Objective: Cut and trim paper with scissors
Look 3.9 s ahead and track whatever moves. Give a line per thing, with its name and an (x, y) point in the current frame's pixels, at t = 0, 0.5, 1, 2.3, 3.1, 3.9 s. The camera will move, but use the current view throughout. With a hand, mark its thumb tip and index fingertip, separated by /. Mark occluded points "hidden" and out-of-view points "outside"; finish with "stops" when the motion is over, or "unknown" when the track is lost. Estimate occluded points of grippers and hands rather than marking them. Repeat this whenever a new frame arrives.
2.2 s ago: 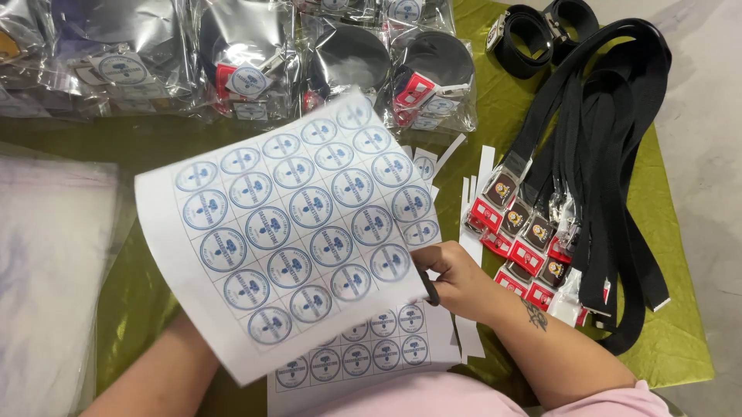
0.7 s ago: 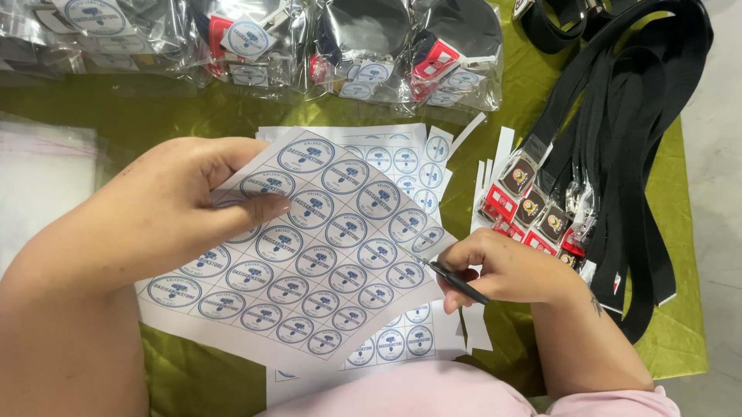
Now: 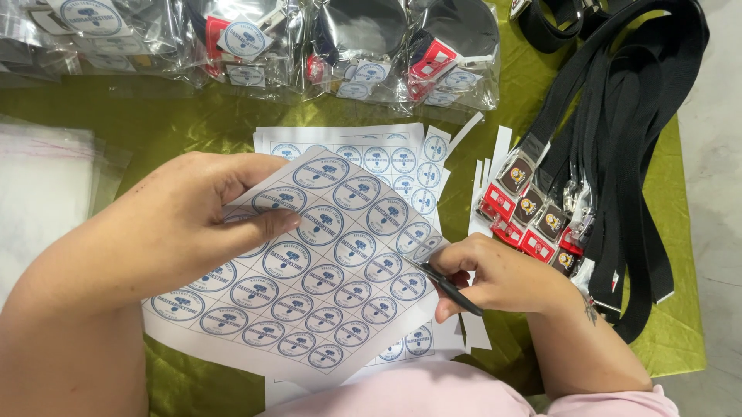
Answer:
white sheet of blue round labels: (299, 264) (308, 264) (316, 274) (334, 280) (350, 285) (354, 294)
black-handled scissors: (441, 281) (441, 283) (442, 286) (435, 284) (434, 291) (430, 294)
left hand: (298, 221)/(316, 213) (297, 223)/(311, 220) (309, 233)/(324, 225) (330, 245)/(307, 255) (343, 259)/(366, 211) (358, 266)/(392, 211)
right hand: (431, 320)/(470, 291) (432, 320)/(468, 298) (431, 322)/(469, 286) (425, 318)/(467, 287) (421, 323)/(458, 289) (418, 330)/(446, 300)

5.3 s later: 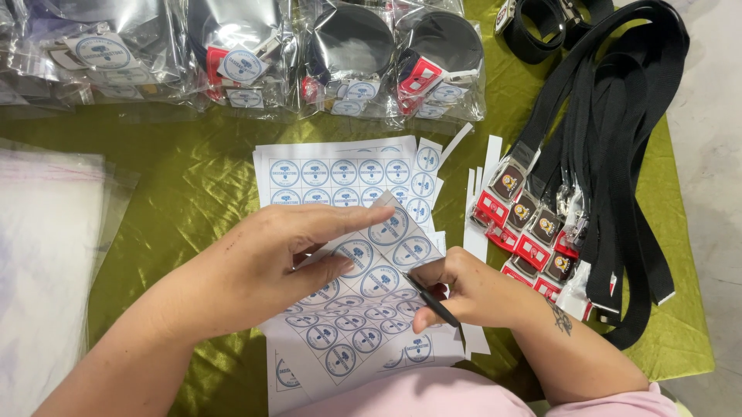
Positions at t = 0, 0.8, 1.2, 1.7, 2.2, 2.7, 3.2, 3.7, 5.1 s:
white sheet of blue round labels: (354, 295) (354, 301) (358, 311) (358, 313) (362, 323) (355, 312) (321, 275) (234, 209) (248, 218)
black-handled scissors: (425, 297) (426, 296) (424, 298) (424, 297) (424, 298) (416, 286) (452, 229) (466, 288) (450, 282)
left hand: (347, 267)/(389, 206) (357, 274)/(399, 214) (370, 289)/(415, 231) (373, 294)/(415, 230) (375, 301)/(424, 240) (371, 286)/(411, 197) (303, 235)/(293, 257) (170, 165)/(192, 156) (191, 171)/(218, 162)
right hand: (412, 327)/(450, 298) (411, 322)/(445, 294) (414, 334)/(444, 301) (409, 327)/(450, 297) (413, 335)/(449, 301) (402, 312)/(437, 298) (438, 253)/(431, 251) (474, 328)/(455, 303) (439, 316)/(466, 302)

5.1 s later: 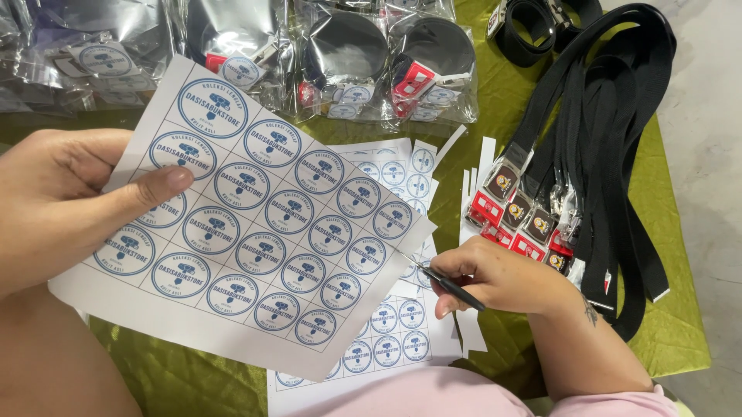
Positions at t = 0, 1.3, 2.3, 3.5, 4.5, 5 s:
white sheet of blue round labels: (243, 220) (259, 238) (279, 245) (300, 260) (313, 267) (324, 265)
black-handled scissors: (443, 281) (435, 282) (433, 284) stops
left hand: (187, 175)/(213, 165) (212, 188)/(234, 199) (233, 206)/(233, 230) (265, 224)/(276, 238) (281, 229)/(285, 249) (299, 240)/(287, 261)
right hand: (432, 315)/(459, 301) (424, 317)/(456, 301) (422, 319)/(456, 299) (417, 322)/(450, 302) (417, 322)/(445, 309) (422, 328)/(455, 290)

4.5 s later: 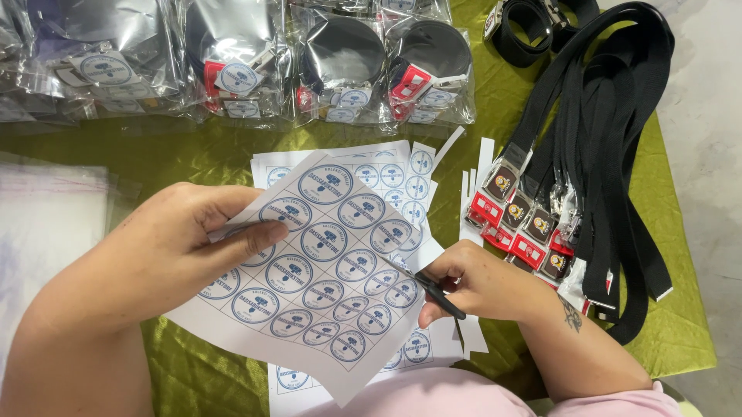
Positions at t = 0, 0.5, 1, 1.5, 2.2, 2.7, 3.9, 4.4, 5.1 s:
white sheet of blue round labels: (313, 269) (324, 267) (320, 264) (321, 266) (333, 278) (342, 281) (342, 284) (342, 291) (343, 293)
left hand: (280, 231)/(285, 251) (298, 241)/(286, 263) (294, 233)/(272, 258) (304, 254)/(313, 249) (309, 254)/(321, 226) (316, 258)/(327, 226) (320, 255)/(329, 220) (331, 268)/(346, 234) (339, 265)/(359, 241)
right hand: (417, 322)/(446, 309) (423, 328)/(455, 290) (422, 324)/(456, 287) (418, 319)/(456, 288) (422, 323)/(452, 292) (421, 320)/(448, 286) (415, 310)/(455, 283) stops

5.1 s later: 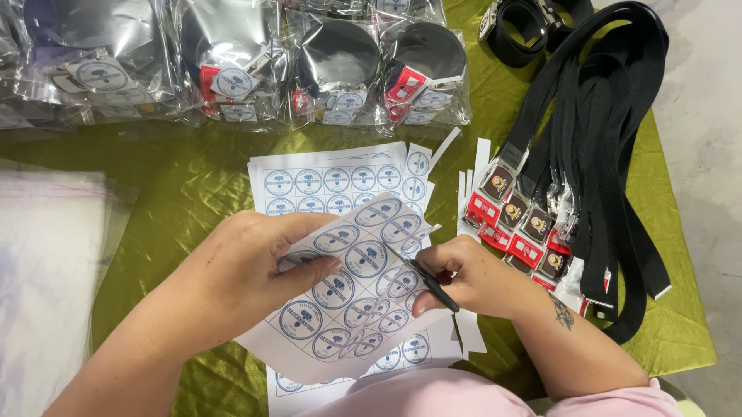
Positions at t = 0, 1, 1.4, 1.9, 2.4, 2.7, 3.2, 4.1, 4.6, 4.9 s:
white sheet of blue round labels: (339, 292) (358, 290) (365, 305) (354, 309) (348, 326) (348, 326) (355, 337) (332, 298) (274, 232) (223, 222)
black-handled scissors: (423, 278) (422, 281) (427, 295) (427, 292) (426, 297) (426, 294) (425, 300) (418, 263) (424, 241) (427, 247)
left hand: (334, 264)/(355, 240) (345, 274)/(373, 237) (362, 290)/(397, 239) (363, 290)/(396, 231) (377, 302)/(411, 245) (379, 298)/(411, 237) (387, 313)/(422, 238) (337, 268)/(349, 252) (243, 192)/(253, 183) (196, 180)/(207, 166)
right hand: (411, 313)/(451, 284) (411, 314)/(452, 286) (421, 331)/(450, 292) (419, 324)/(453, 290) (422, 336)/(444, 295) (415, 329)/(448, 294) (418, 340)/(442, 300) (402, 295)/(413, 280) (409, 268)/(411, 265) (418, 277)/(414, 271)

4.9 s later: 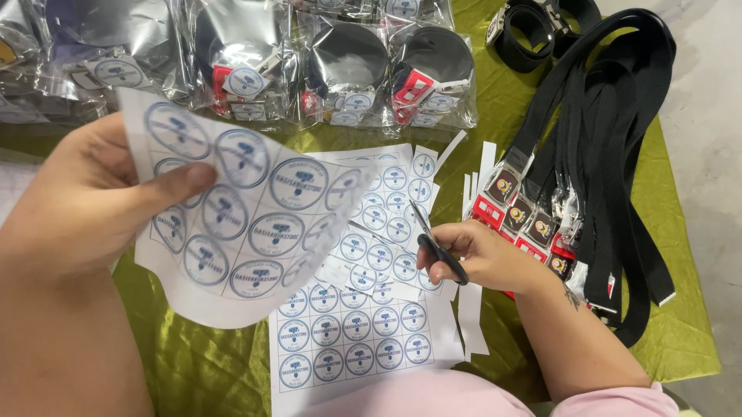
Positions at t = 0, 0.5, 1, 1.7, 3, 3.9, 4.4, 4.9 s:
white sheet of blue round labels: (238, 214) (265, 206) (283, 232) (279, 226) (294, 233) (306, 246) (323, 253) (328, 254)
black-handled scissors: (435, 246) (437, 252) (453, 288) (446, 281) (440, 277) (438, 278) (436, 284) (434, 283)
left hand: (213, 172)/(224, 159) (225, 161)/(230, 162) (243, 175)/(252, 173) (240, 174)/(247, 173) (259, 185)/(273, 179) (281, 197)/(296, 188) (296, 207)/(314, 195) (304, 210)/(324, 195)
right hand: (426, 274)/(421, 269) (432, 279)/(423, 272) (456, 321)/(442, 304) (438, 316)/(466, 296) (432, 313)/(464, 295) (428, 312)/(467, 291) (425, 319)/(467, 285) (423, 316)/(436, 307)

